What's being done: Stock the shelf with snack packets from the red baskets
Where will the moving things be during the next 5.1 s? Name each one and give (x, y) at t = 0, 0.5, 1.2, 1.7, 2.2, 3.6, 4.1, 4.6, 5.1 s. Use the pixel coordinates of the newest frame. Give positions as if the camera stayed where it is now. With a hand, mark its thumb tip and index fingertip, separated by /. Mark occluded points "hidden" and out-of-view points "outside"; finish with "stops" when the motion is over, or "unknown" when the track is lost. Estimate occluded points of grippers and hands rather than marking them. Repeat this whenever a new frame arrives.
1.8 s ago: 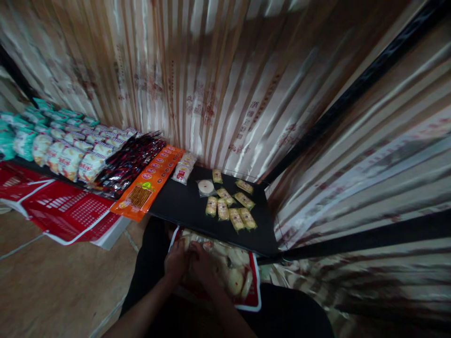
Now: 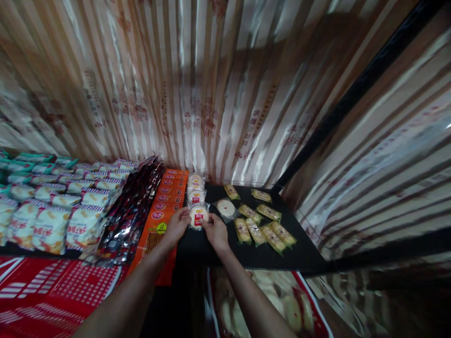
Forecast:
round rice cracker packet with red label: (225, 208) (225, 208) (220, 208) (230, 224) (233, 246) (196, 218) stops
left hand: (189, 217)/(191, 209) (188, 212)/(189, 201) (209, 238)/(215, 230) (225, 239)/(219, 227) (226, 249)/(229, 234) (191, 227)/(196, 217) (192, 223)/(196, 213) (221, 285)/(229, 275) outside/(237, 309)
right hand: (202, 220)/(204, 218) (199, 210)/(203, 210) (223, 215)/(220, 210) (242, 219)/(236, 214) (243, 242)/(237, 220) (204, 218)/(204, 215) (203, 213)/(204, 211) (234, 281)/(225, 274) outside/(249, 321)

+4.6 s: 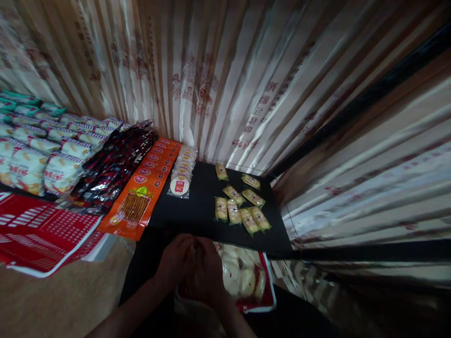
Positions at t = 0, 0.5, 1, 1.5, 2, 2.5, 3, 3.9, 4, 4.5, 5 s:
round rice cracker packet with red label: hidden hidden hidden (225, 289) (228, 308) (187, 258) (178, 207) (177, 194) stops
left hand: (188, 248)/(198, 242) (196, 291)/(201, 270) (214, 288)/(218, 274) (224, 316)/(231, 307) (212, 299)/(216, 272) (179, 255)/(182, 248) (167, 217)/(170, 200) (172, 216)/(178, 205) (181, 237)/(191, 232) (206, 298)/(216, 278) (217, 307)/(221, 280)
right hand: (200, 247)/(194, 241) (215, 300)/(209, 280) (233, 286)/(220, 279) unknown

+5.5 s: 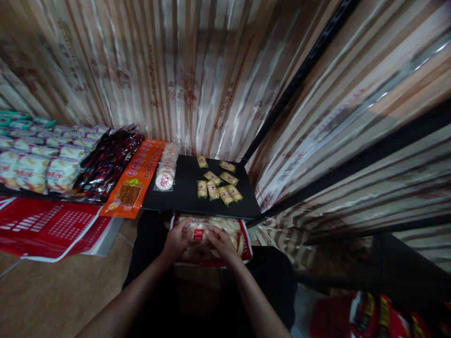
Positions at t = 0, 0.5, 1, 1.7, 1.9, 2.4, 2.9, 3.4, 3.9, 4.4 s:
round rice cracker packet with red label: (199, 234) (193, 214) (174, 222) (165, 190) stops
left hand: (191, 230)/(194, 223) (184, 227)/(183, 221) (161, 223)/(168, 222) (155, 201)/(161, 193) (155, 200)/(162, 192) (160, 211)/(169, 210) (199, 254)/(208, 251) (209, 250)/(216, 248) (207, 239)/(210, 226) (216, 251)/(211, 228)
right hand: (206, 231)/(205, 235) (198, 218)/(200, 223) (182, 220)/(185, 210) (169, 186)/(169, 188) (168, 186)/(172, 183) (184, 205)/(183, 203) (227, 227)/(225, 221) (224, 228)/(220, 228) (222, 245)/(216, 243) (224, 242)/(224, 234)

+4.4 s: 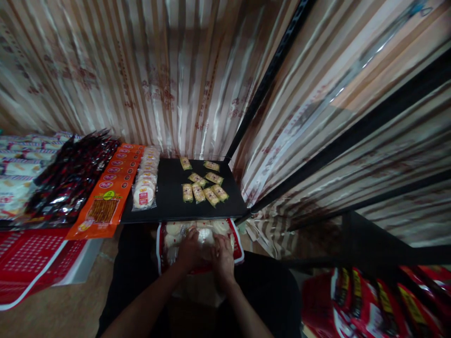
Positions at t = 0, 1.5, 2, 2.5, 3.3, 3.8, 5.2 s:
round rice cracker packet with red label: (205, 238) (180, 239) (179, 247) (176, 223) (173, 163) (180, 159) (169, 157)
left hand: (206, 257)/(200, 233) (170, 237)/(183, 241) (174, 240)/(182, 248) (167, 213)/(167, 211) (173, 166)/(175, 163) (180, 161)/(180, 160) (191, 200)/(197, 193)
right hand: (214, 246)/(213, 237) (190, 243)/(190, 234) (185, 245)/(176, 232) (182, 220)/(183, 224) (178, 163)/(176, 167) (184, 160)/(182, 163) (199, 197)/(194, 194)

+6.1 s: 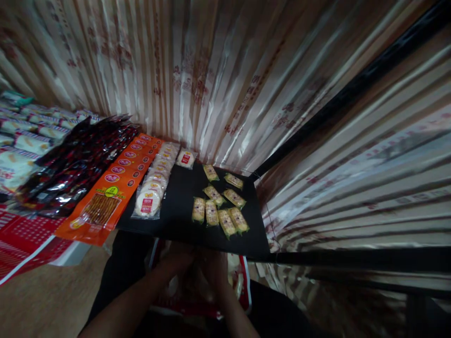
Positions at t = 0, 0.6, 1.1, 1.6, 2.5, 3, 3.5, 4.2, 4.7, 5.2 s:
round rice cracker packet with red label: hidden hidden (195, 280) (178, 266) (188, 177) (187, 164) stops
left hand: (196, 251)/(199, 244) (190, 266)/(200, 252) (182, 279)/(187, 262) (170, 270)/(170, 257) (187, 196)/(186, 184) (189, 176)/(188, 170) (188, 175)/(189, 170) (210, 268)/(223, 267) (218, 263)/(225, 255) (209, 268)/(214, 253)
right hand: (204, 254)/(201, 250) (204, 273)/(195, 252) (207, 276)/(199, 264) (192, 268)/(192, 257) (195, 182)/(195, 180) (194, 169)/(193, 167) (193, 167)/(194, 165) (223, 255)/(213, 249) (229, 262)/(222, 249) (220, 261)/(214, 251)

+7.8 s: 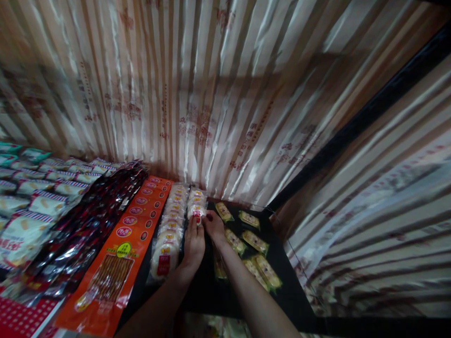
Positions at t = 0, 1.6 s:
left hand: (200, 226)/(200, 216) outside/(205, 304)
right hand: (204, 217)/(202, 215) outside/(211, 311)

